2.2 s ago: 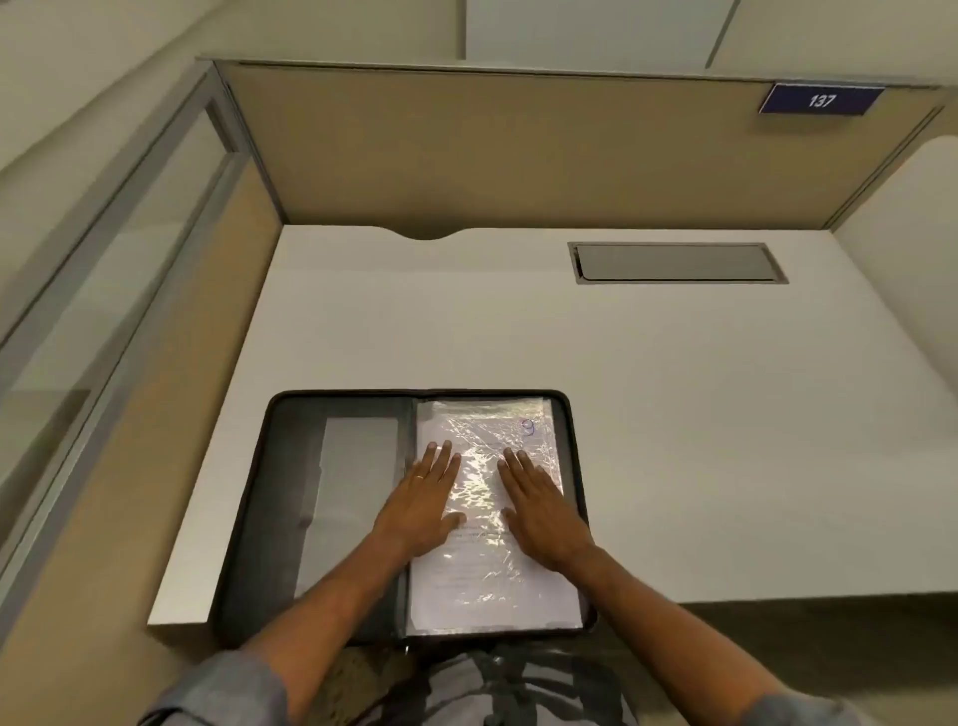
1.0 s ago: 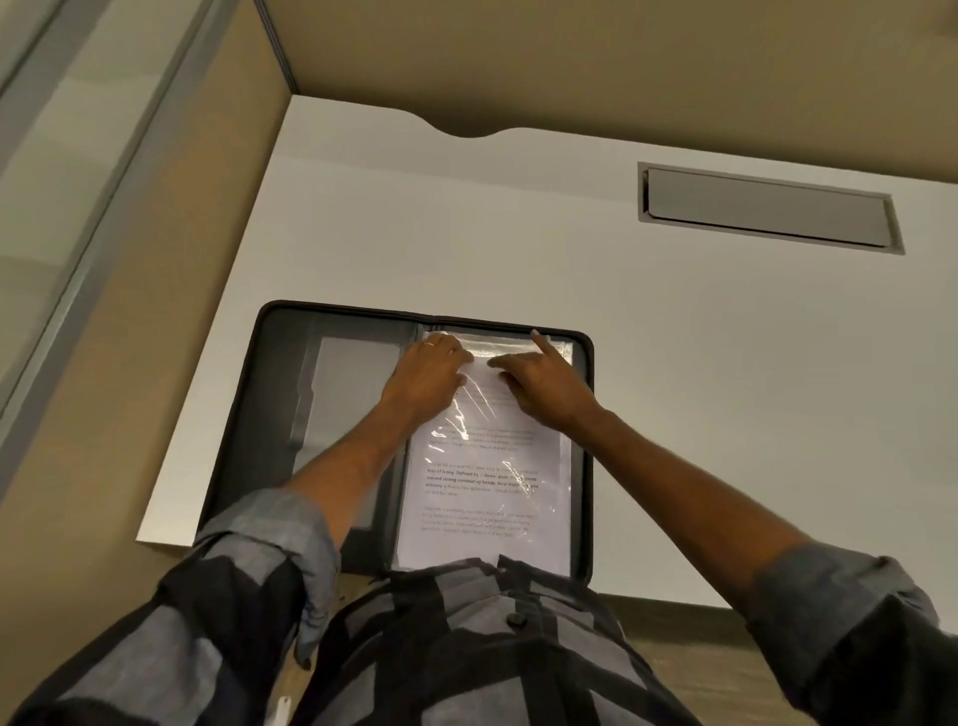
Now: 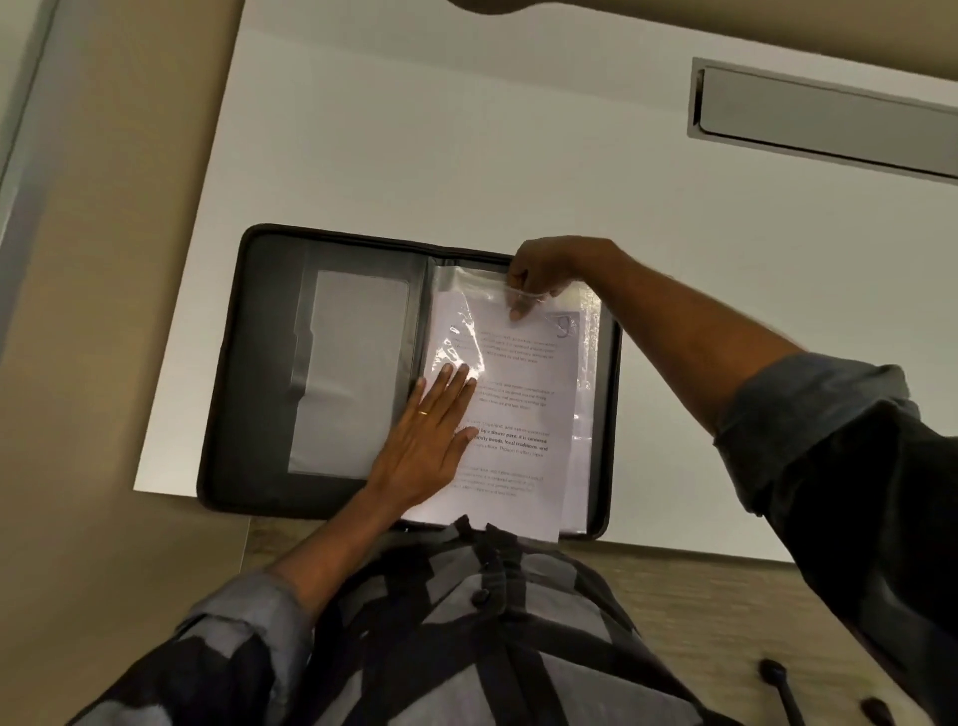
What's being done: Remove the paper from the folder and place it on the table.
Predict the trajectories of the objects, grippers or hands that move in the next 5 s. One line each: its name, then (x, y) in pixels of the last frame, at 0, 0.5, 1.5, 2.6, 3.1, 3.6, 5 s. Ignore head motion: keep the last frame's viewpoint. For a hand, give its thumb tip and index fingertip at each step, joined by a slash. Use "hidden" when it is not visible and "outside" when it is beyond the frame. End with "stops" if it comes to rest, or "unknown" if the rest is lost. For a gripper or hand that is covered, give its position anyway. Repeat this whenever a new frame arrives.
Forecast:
printed sheet numbered 9: (498, 412) (509, 385) (516, 273) (569, 82) (726, 178) (718, 390) (696, 405)
clear plastic sleeve: (501, 401) (513, 384) (513, 384) (513, 384) (513, 384) (513, 384) (500, 361)
left hand: (473, 429)/(465, 374) (495, 432)/(484, 372) (500, 433)/(490, 373) (491, 83)/(485, 76) (641, 206)/(637, 198) (667, 394)/(661, 375) (532, 418)/(525, 367)
right hand: (514, 322)/(523, 307) (521, 290)/(522, 276) (557, 177)/(567, 150) (658, 43)/(652, 26) (850, 125)/(869, 100) (813, 368)/(821, 340) (524, 419)/(538, 368)

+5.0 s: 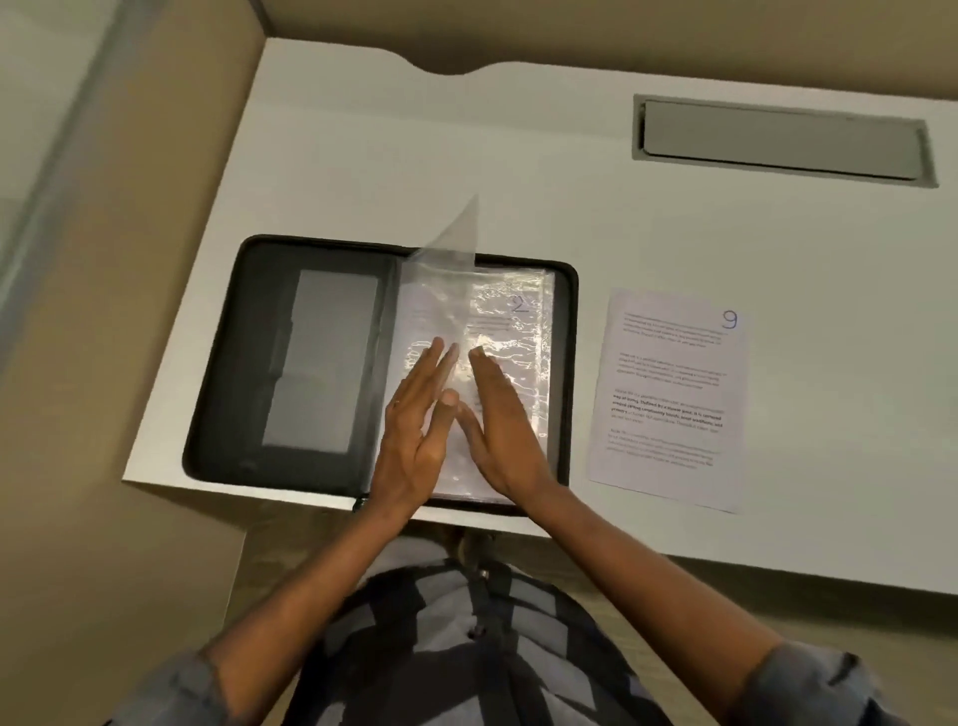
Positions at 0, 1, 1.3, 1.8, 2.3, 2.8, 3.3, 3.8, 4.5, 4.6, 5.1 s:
printed sheet numbered 2: (486, 374) (486, 374) (486, 374) (486, 374) (457, 388) (470, 307) (466, 264) (469, 219) (523, 77) (578, 118) (684, 382)
clear plastic sleeve: (442, 352) (307, 363) stops
clear plastic sleeve: (506, 367) (506, 367) (506, 367) (467, 386) stops
left hand: (452, 390)/(449, 345) (431, 354)/(423, 313) (457, 313)/(451, 278) (451, 308)/(434, 291) (443, 311)/(430, 294) (415, 251)/(405, 227) (417, 226)/(409, 203) (419, 212)/(411, 208) (453, 90)/(453, 79) (495, 130)/(493, 117) (617, 378)/(609, 353)
right hand: (459, 402)/(475, 356) (481, 367)/(496, 325) (492, 359)/(503, 320) (479, 271)/(464, 274) (447, 281)/(464, 287) (473, 221)/(468, 215) (485, 183)/(494, 160) (524, 219)/(530, 214) (611, 100)/(614, 89) (659, 138)/(661, 126) (754, 397)/(756, 374)

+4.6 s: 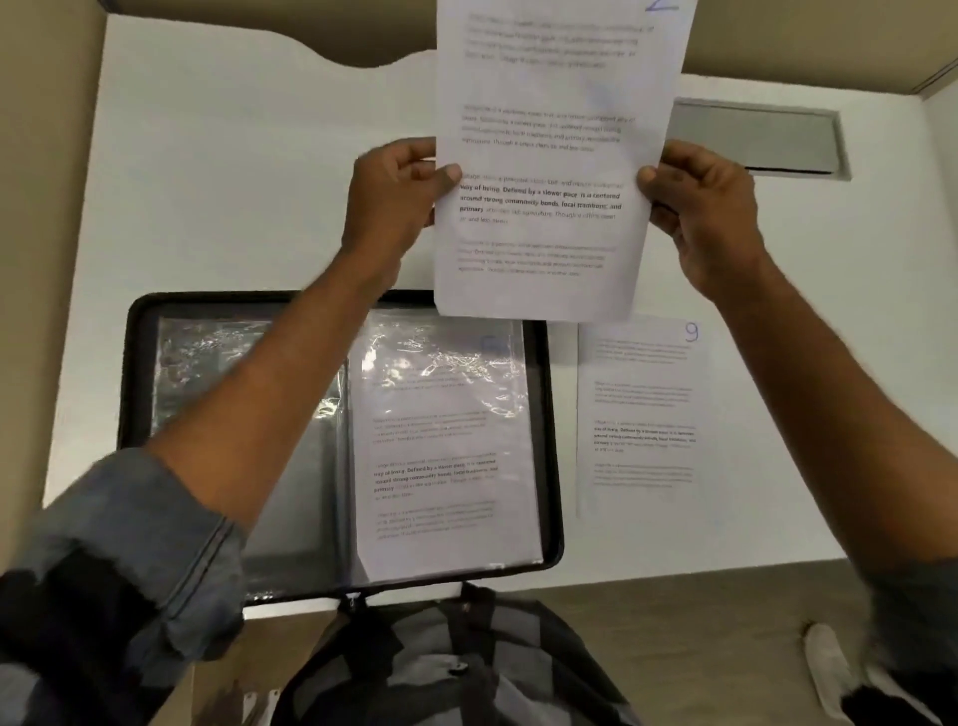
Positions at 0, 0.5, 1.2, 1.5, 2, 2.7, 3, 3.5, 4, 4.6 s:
printed sheet numbered 2: (551, 157) (667, 413) (647, 439) stops
printed sheet numbered 5: (443, 454) (443, 454) (443, 454) (443, 454) (443, 454) (443, 454) (443, 454) (443, 454) (437, 452) (432, 404)
clear plastic sleeve: (443, 445) (443, 445) (443, 445) (443, 445) (405, 420) (230, 467) (247, 449) stops
left hand: (455, 174)/(449, 154) (603, 420)/(591, 393) (551, 469)/(531, 419) (498, 483)/(481, 436) (440, 512)/(394, 444) (288, 499)/(231, 457) (370, 429)/(341, 382) (409, 356)/(395, 336) (398, 351)/(384, 339) (400, 327)/(370, 279)
right hand: (640, 179)/(636, 160) (730, 420)/(730, 397) (655, 465)/(680, 426) (549, 491)/(560, 443) (389, 520)/(392, 443) (317, 485)/(313, 424) (420, 401)/(428, 353) (467, 326)/(463, 304) (429, 329)/(426, 325) (433, 304)/(425, 296)

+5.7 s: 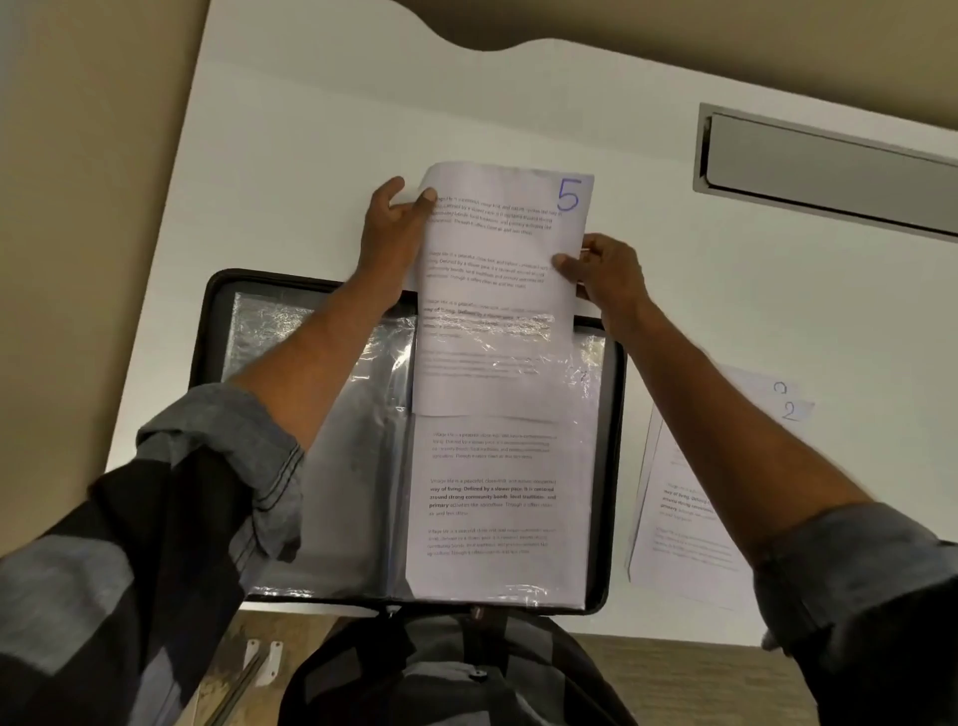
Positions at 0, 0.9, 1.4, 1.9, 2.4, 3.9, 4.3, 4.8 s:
printed sheet numbered 5: (498, 292) (673, 265) (731, 487) (699, 509) stops
clear plastic sleeve: (501, 464) (501, 464) (501, 464) (501, 464) (497, 468) (314, 450) stops
left hand: (431, 201)/(406, 190) (571, 281)/(565, 268) (675, 500)/(669, 480) (621, 523)/(611, 468) (547, 542)/(544, 485) (469, 382)/(475, 344) (468, 391)/(466, 390) (462, 391)/(458, 389)
right hand: (558, 257)/(565, 250) (765, 272)/(786, 240) (811, 498)/(822, 466) (782, 507)/(810, 480) (550, 533)/(559, 480) (492, 483)/(509, 412) (524, 336)/(511, 319) (512, 358)/(512, 352)

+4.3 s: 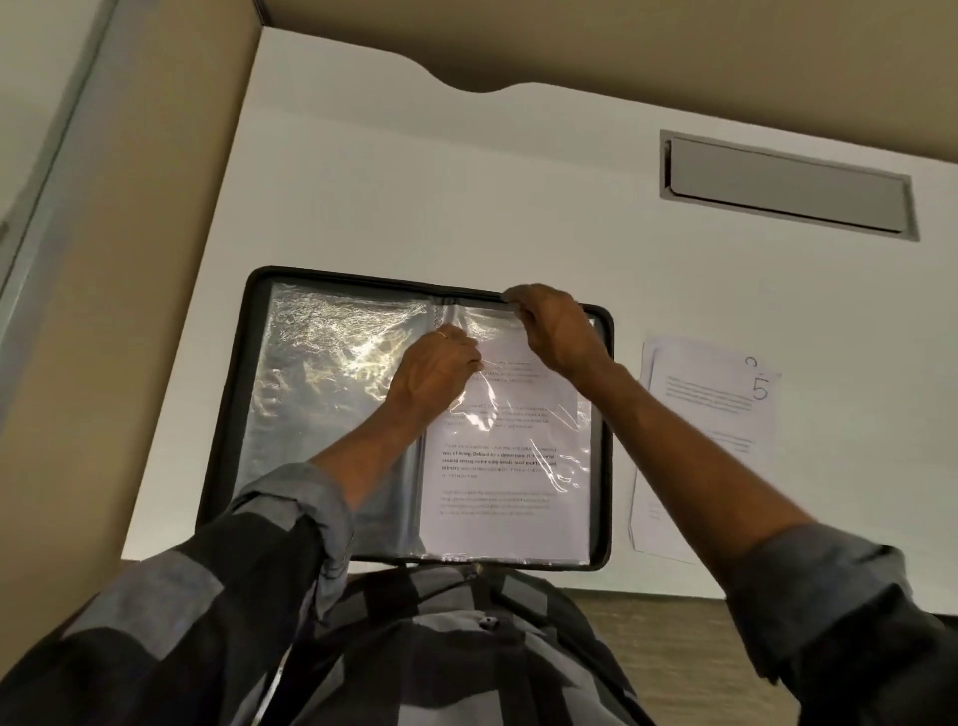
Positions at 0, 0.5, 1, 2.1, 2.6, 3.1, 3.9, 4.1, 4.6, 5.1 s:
printed sheet numbered 4: (506, 446) (505, 442) (507, 424) (503, 257) (541, 168) (636, 207) (719, 463) (705, 464) stops
clear plastic sleeve: (506, 434) (504, 431) (507, 429) (516, 432) (516, 432) (516, 432) (516, 432) (516, 432) (516, 432) (500, 390)
left hand: (476, 365)/(474, 364) (472, 359)/(468, 358) (470, 359)/(468, 354) (454, 216)/(444, 198) (466, 202)/(454, 182) (539, 276)/(528, 267) (667, 493)/(658, 458) (631, 480)/(631, 449) (535, 475)/(536, 431) (531, 497)/(500, 424)
right hand: (523, 310)/(511, 298) (514, 334)/(513, 331) (524, 330)/(514, 321) (548, 271)/(572, 255) (598, 185)/(601, 175) (711, 258)/(710, 239) (789, 481)/(792, 450) (782, 477)/(800, 454) (591, 488)/(601, 446) (461, 510)/(451, 468)

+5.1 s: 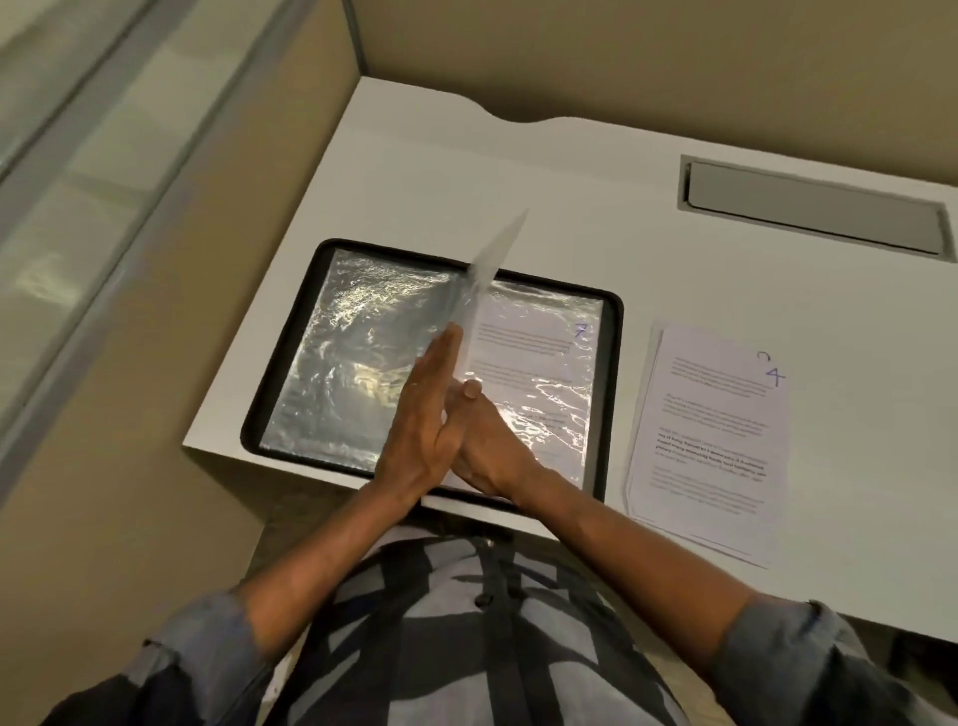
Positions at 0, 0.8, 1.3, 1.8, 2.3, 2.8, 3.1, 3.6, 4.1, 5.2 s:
printed sheet numbered 7: (521, 397) (521, 397) (521, 397) (521, 397) (492, 391) (508, 236) (505, 201) (578, 103) (687, 345) (684, 434)
clear plastic sleeve: (469, 322) (348, 352) stops
clear plastic sleeve: (524, 392) (524, 392) (524, 392) (494, 398) (494, 388) (493, 376) (493, 376) (493, 376) (493, 376) (364, 355)
left hand: (470, 376)/(454, 326) (457, 350)/(441, 308) (496, 330)/(492, 296) (484, 330)/(472, 316) (489, 324)/(476, 299) (475, 232)/(453, 213) (460, 206)/(457, 204) (519, 135)/(509, 124) (600, 370)/(599, 355) (313, 336)/(314, 329)
right hand: (424, 416)/(420, 382) (509, 389)/(522, 349) (543, 378)/(552, 345) (518, 290)/(503, 292) (503, 315)/(500, 303) (530, 177)/(525, 173) (547, 201)/(586, 186) (627, 164)/(633, 159) (739, 377)/(740, 370) (483, 442)/(511, 392)

